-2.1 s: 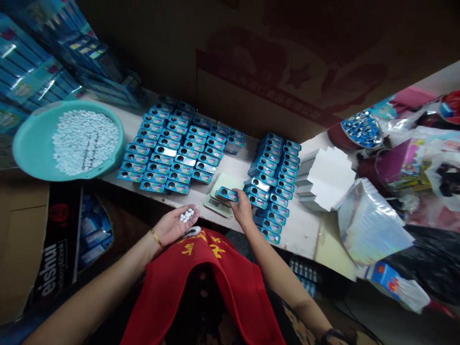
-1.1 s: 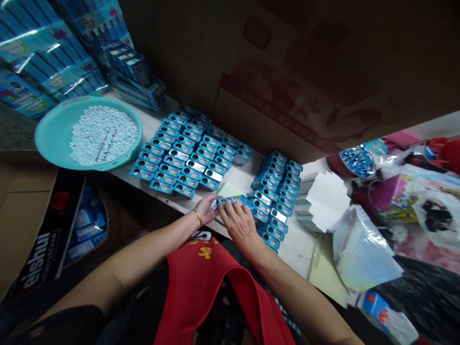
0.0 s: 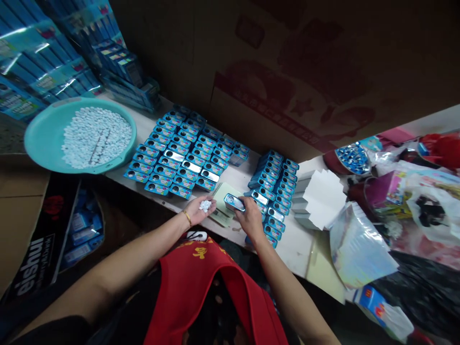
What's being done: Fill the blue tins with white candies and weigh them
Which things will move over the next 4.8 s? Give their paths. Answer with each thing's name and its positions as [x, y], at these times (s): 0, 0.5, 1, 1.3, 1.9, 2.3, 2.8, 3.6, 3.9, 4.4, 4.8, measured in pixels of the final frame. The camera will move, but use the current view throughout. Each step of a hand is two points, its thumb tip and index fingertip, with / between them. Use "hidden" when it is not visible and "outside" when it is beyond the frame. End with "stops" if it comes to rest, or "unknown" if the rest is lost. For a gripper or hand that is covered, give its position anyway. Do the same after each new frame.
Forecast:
handful of white candies: [206, 205] [190, 216] [190, 221] [190, 221] [188, 223] [195, 230] [193, 231] [195, 223] [198, 231] [195, 237] [200, 230]
left hand: [209, 197]/[212, 197] [193, 209]/[197, 205] [194, 216]/[198, 208] [194, 218]/[197, 209] [194, 219]/[199, 214] [200, 223]/[205, 222] [200, 223]/[204, 223] [198, 218]/[203, 215] [204, 227]/[209, 223] [205, 235]/[212, 227] [207, 232]/[213, 225]
right hand: [237, 209]/[238, 199] [246, 214]/[249, 203] [267, 221]/[264, 215] [261, 220]/[259, 214] [242, 222]/[241, 215] [201, 235]/[198, 223] [202, 237]/[199, 233] [238, 208]/[234, 204] [220, 233]/[215, 226] [206, 236]/[203, 234] [211, 233]/[205, 230]

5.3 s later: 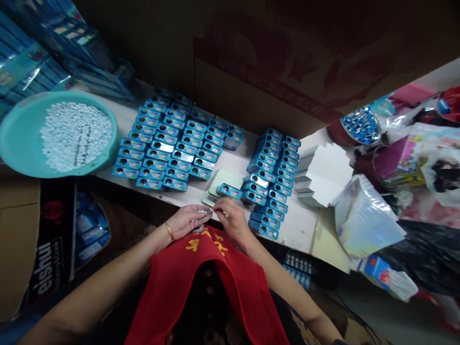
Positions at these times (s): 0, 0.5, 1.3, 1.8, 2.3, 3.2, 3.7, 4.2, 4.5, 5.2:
blue tin: [229, 192] [229, 192] [234, 151] [233, 145] stops
blue tin: [254, 198] hidden hidden [250, 193] [230, 191] stops
handful of white candies: [201, 214] [170, 213] [154, 215] [161, 211] [175, 212] [179, 226] [193, 220] [210, 198] [203, 202] [188, 220]
left hand: [205, 215]/[208, 209] [178, 207]/[179, 200] [161, 207]/[162, 199] [166, 205]/[169, 197] [179, 206]/[182, 201] [189, 222]/[195, 212] [204, 214]/[209, 207] [216, 194]/[219, 188] [209, 197]/[212, 191] [195, 208]/[198, 209]
right hand: [218, 208]/[213, 209] [241, 199]/[245, 187] [237, 159]/[238, 150] [252, 197]/[251, 193] [235, 197]/[230, 194] [189, 222]/[187, 219] [206, 214]/[201, 212] [238, 188]/[232, 185] [237, 189]/[233, 188] [198, 220]/[193, 215]

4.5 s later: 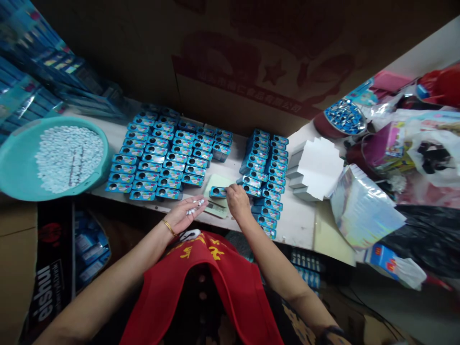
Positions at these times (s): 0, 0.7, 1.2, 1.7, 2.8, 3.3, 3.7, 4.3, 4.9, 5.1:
handful of white candies: [194, 209] [182, 229] [186, 222] [182, 224] [182, 226] [191, 228] [180, 230] [193, 214] [180, 218] [171, 222]
left hand: [200, 204]/[203, 197] [188, 216]/[190, 216] [192, 212]/[198, 211] [188, 212]/[196, 210] [190, 216]/[191, 213] [194, 214]/[196, 214] [188, 218]/[192, 218] [197, 205]/[203, 205] [181, 210]/[187, 207] [172, 213]/[178, 209]
right hand: [228, 193]/[224, 192] [191, 227]/[186, 224] [206, 211]/[203, 206] [223, 191]/[217, 189] [213, 208]/[210, 200] [195, 229]/[191, 223] [188, 234]/[183, 230] [213, 198]/[210, 197] [228, 190]/[225, 188] [241, 195]/[239, 194]

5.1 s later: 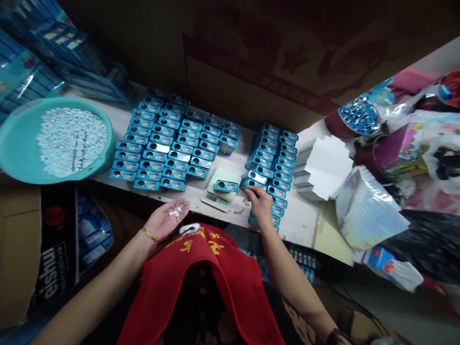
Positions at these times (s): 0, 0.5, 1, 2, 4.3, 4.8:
blue tin: [226, 187] [226, 187] [226, 187] [226, 158] [225, 151] [225, 151]
handful of white candies: [175, 212] [176, 211] [165, 215] [142, 223] hidden hidden
left hand: [177, 203]/[183, 200] [177, 203]/[183, 200] [167, 206]/[173, 202] [144, 215]/[148, 206] unknown
right hand: [248, 189]/[245, 188] [229, 187]/[223, 185] [248, 202]/[244, 198] [231, 164]/[231, 153] unknown

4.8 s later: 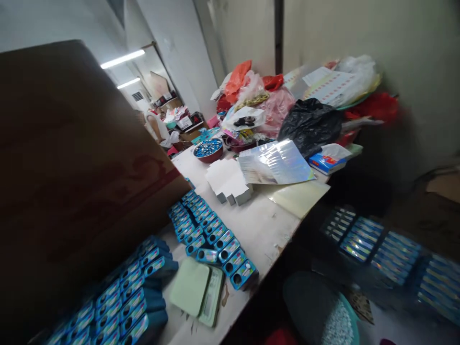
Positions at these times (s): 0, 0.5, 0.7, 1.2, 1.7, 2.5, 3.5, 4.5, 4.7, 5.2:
blue tin: [207, 256] [207, 256] [207, 256] [211, 264] [186, 281] [180, 318] stops

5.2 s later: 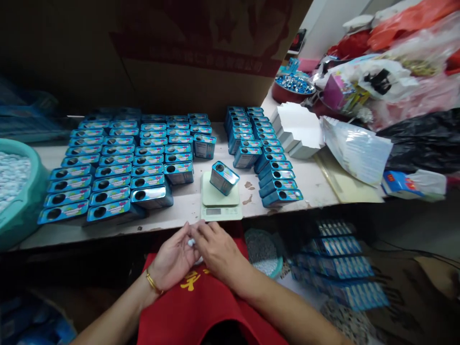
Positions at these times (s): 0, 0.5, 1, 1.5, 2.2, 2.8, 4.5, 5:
handful of white candies: [191, 242] [192, 255] [188, 255] hidden hidden hidden hidden hidden
left hand: [191, 225]/[203, 222] [195, 237]/[207, 237] [190, 237]/[203, 235] [190, 234]/[207, 234] [181, 235]/[196, 234] [156, 238]/[163, 230] unknown
right hand: [201, 246]/[191, 234] [217, 229]/[208, 223] [225, 184]/[218, 176] [203, 256]/[196, 255] [222, 170]/[217, 166] [221, 253]/[215, 251] [230, 254]/[226, 246] [178, 233]/[167, 231]

